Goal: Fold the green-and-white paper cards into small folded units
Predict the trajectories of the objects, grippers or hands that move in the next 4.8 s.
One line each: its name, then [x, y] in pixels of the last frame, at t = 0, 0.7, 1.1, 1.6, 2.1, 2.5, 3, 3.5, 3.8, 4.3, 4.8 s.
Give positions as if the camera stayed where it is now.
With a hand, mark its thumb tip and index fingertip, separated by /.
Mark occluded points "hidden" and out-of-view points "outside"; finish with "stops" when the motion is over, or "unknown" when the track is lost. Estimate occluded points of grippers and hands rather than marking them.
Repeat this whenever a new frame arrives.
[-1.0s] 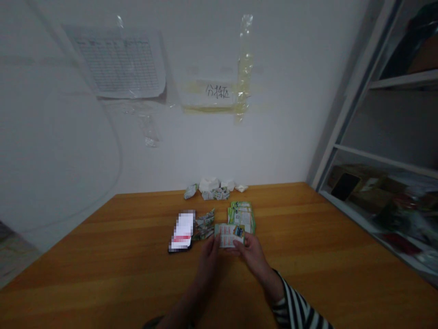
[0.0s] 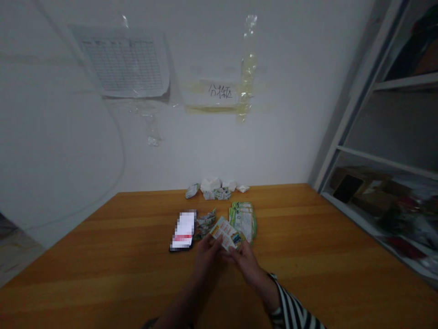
green-and-white paper card: [227, 235] [231, 234] [232, 233] [232, 235] [232, 237] [237, 251] [237, 245] [237, 246] [236, 245] [236, 248] [232, 247]
right hand: [231, 245]/[232, 230] [239, 239]/[235, 238] [237, 238]/[239, 247] [236, 239]/[243, 247] [236, 239]/[243, 252] [235, 243]/[237, 249] [242, 238]/[246, 250] [242, 242]/[240, 253] [243, 241]/[242, 253] [240, 241]/[241, 255] [237, 241]/[238, 256]

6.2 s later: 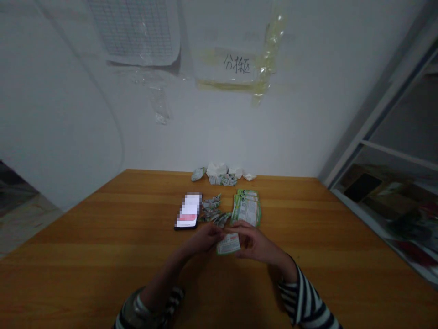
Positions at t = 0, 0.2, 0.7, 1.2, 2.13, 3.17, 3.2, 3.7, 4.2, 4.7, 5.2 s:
green-and-white paper card: [229, 243] [227, 247] [230, 250] [232, 250] [232, 247] [232, 232] [232, 232] [231, 224] [232, 228] [236, 222] [237, 224]
right hand: [234, 260]/[227, 231] [234, 263]/[223, 241] [235, 240]/[236, 243] [235, 238]/[237, 242] [236, 236]/[242, 248] [229, 234]/[230, 237] [228, 234]/[230, 237] [228, 237]/[227, 228] [240, 235]/[231, 230] [241, 224]/[239, 227] [239, 226]/[237, 232]

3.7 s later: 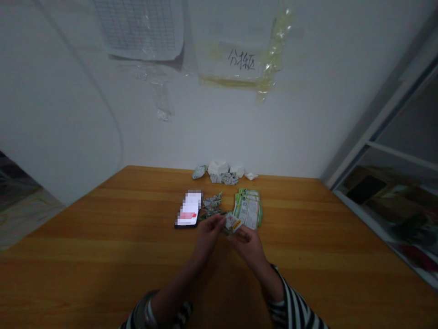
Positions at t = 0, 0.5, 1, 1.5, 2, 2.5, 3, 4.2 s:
green-and-white paper card: [232, 224] [233, 228] [237, 221] [238, 224] [241, 225] [240, 226] [229, 227] [233, 228]
right hand: [229, 236]/[227, 228] [241, 234]/[232, 230] [242, 224]/[240, 227] [240, 226]/[238, 231] [237, 224]/[242, 216] [235, 228]/[235, 214] [230, 237]/[229, 217] [236, 230]/[238, 233]

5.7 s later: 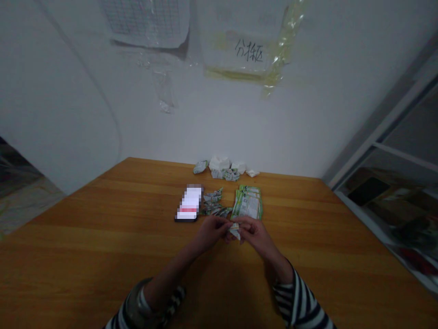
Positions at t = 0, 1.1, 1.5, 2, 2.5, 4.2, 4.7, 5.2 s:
green-and-white paper card: [235, 231] [237, 228] [236, 223] [236, 222] [237, 221] [232, 228] [235, 226] [234, 232]
left hand: [235, 224]/[235, 235] [239, 231]/[240, 233] [236, 223]/[236, 220] [236, 221]/[235, 221] [235, 218]/[240, 225] [231, 229]/[237, 224] [234, 228]/[241, 224] [234, 226]/[232, 222]
right hand: [237, 228]/[234, 222] [240, 225]/[239, 225] [239, 223]/[238, 224] [241, 220]/[245, 226] [242, 223]/[242, 214] [237, 225]/[238, 210] [239, 226]/[232, 219] [237, 225]/[233, 225]

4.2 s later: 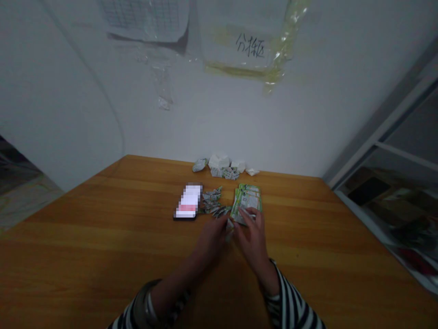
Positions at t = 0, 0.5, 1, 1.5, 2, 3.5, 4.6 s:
green-and-white paper card: [231, 228] [234, 225] [232, 231] [233, 224] [233, 222] [235, 219] [238, 220]
left hand: [230, 228]/[236, 224] [233, 227]/[240, 223] [233, 225]/[231, 221] [233, 237]/[234, 218] [233, 225]/[234, 215] [230, 214]/[229, 208] [235, 230]/[238, 232]
right hand: [236, 225]/[237, 210] [238, 226]/[231, 218] [236, 224]/[232, 224] [234, 234]/[232, 213] [238, 225]/[234, 213] [246, 217]/[245, 212] [240, 222]/[242, 223]

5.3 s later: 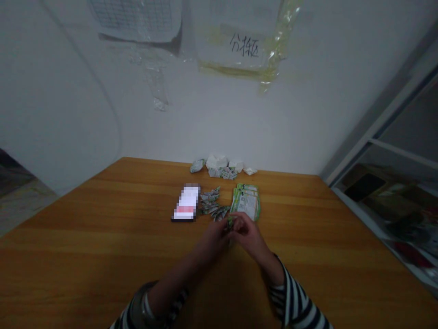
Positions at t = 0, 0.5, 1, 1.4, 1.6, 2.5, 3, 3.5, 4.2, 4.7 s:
left hand: [233, 236]/[240, 230] [231, 223]/[234, 214] [229, 224]/[234, 213] [232, 227]/[235, 210] [233, 221]/[236, 214] [229, 220]/[229, 225] [229, 215]/[231, 211] [228, 225]/[235, 213] [229, 227]/[233, 224] [233, 226]/[232, 227]
right hand: [230, 231]/[231, 217] [239, 226]/[233, 224] [232, 230]/[236, 224] [236, 222]/[238, 218] [237, 222]/[236, 221] [231, 227]/[232, 229] [236, 224]/[233, 221] [237, 221]/[236, 217] [233, 222]/[229, 219] [237, 224]/[231, 216]

